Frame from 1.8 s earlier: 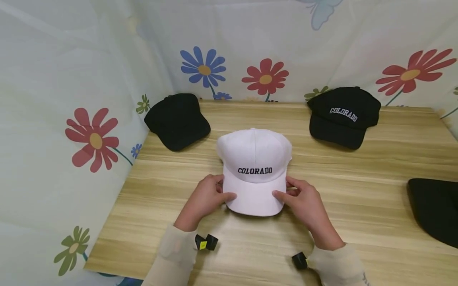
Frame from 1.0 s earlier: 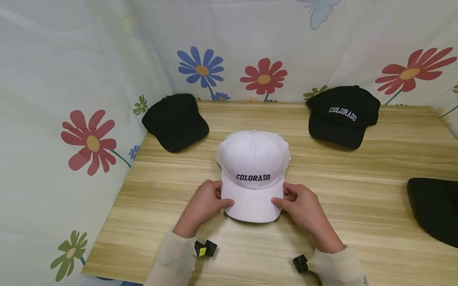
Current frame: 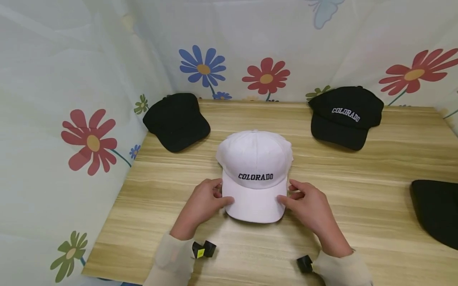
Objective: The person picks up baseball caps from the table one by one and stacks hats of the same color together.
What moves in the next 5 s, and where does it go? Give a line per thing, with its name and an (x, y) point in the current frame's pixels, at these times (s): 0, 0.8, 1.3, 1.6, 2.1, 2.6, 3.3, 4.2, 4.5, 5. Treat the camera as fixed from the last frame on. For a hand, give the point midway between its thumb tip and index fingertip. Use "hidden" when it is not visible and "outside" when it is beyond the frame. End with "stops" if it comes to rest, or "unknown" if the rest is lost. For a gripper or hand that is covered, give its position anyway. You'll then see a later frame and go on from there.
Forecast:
left hand: (233, 192) (214, 164) (196, 148) (188, 143) (178, 137) (173, 133) (170, 138) stops
right hand: (285, 186) (247, 178) (208, 158) (193, 144) (189, 124) (194, 118) (201, 117) (198, 120) (200, 121) (202, 120)

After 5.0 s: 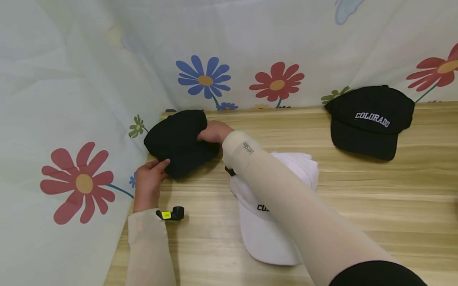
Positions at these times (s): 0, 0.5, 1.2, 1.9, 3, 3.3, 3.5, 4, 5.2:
plain black baseball cap: (180, 143) (176, 138) (196, 123) (261, 116) (366, 149) (382, 160) (385, 169) (381, 188) (354, 197)
left hand: (169, 159) (167, 157) (180, 145) (236, 142) (340, 178) (357, 189) (361, 196) (357, 206) (337, 217)
right hand: (207, 135) (207, 135) (231, 121) (301, 121) (405, 159) (417, 174) (420, 182) (416, 197) (385, 209)

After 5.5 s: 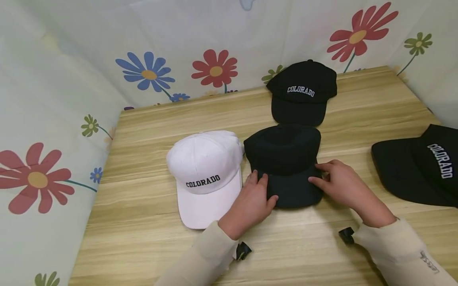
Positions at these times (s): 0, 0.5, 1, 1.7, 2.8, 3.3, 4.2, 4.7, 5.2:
black COLORADO baseball cap: (301, 92) (301, 92) (301, 92) (301, 92) (301, 92) (301, 93) (301, 95) (306, 83) (305, 79)
right hand: (313, 172) (313, 173) (313, 172) (309, 153) (317, 103) (318, 104) (323, 103) (327, 98) (332, 93)

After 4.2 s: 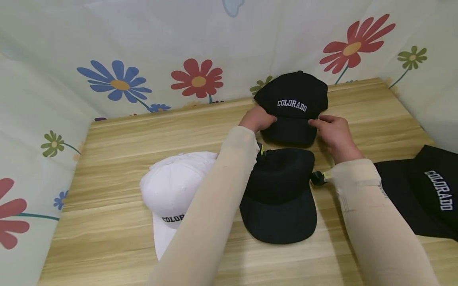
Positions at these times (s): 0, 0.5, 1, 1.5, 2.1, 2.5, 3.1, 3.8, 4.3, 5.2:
black COLORADO baseball cap: (292, 107) (298, 96) (297, 93) (292, 105) (285, 128) (281, 145) (277, 168) (277, 185) (277, 189) (277, 191)
left hand: (273, 117) (272, 111) (269, 108) (261, 124) (255, 146) (255, 164) (252, 183) (252, 196) (253, 203) (253, 205)
right hand: (315, 117) (320, 112) (326, 110) (327, 122) (323, 142) (319, 155) (313, 173) (311, 190) (309, 195) (311, 195)

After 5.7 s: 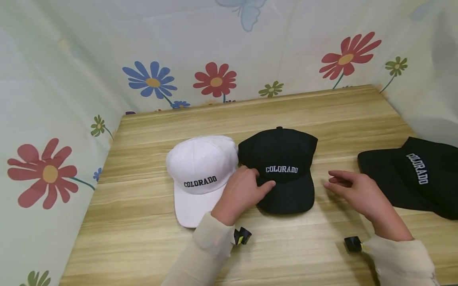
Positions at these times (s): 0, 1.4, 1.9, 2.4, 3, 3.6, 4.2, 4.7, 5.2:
black COLORADO baseball cap: (415, 175) (415, 175) (415, 175) (415, 175) (415, 175) (422, 173) (416, 174) (418, 171) (415, 163)
left hand: (268, 181) (334, 182) (352, 170) (361, 156) (372, 154) (379, 157) unknown
right hand: (326, 176) (367, 189) (374, 192) (384, 197) (403, 207) (409, 212) (416, 203) (432, 197) (433, 189)

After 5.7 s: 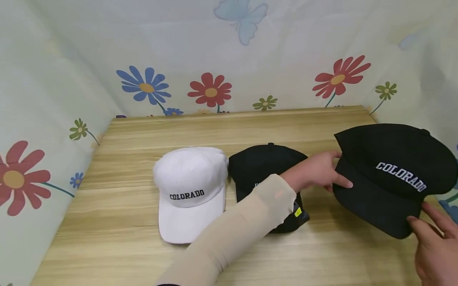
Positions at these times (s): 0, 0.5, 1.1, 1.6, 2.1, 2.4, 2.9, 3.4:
black COLORADO baseball cap: (394, 178) (382, 173) (363, 169) (336, 164) (315, 163) (304, 162) (289, 164) (281, 168)
left hand: (347, 168) (334, 168) (317, 168) (295, 165) (280, 166) (271, 167) (259, 170) (252, 176)
right hand: (413, 207) (408, 203) (392, 194) (363, 186) (343, 182) (334, 179) (318, 179) (309, 181)

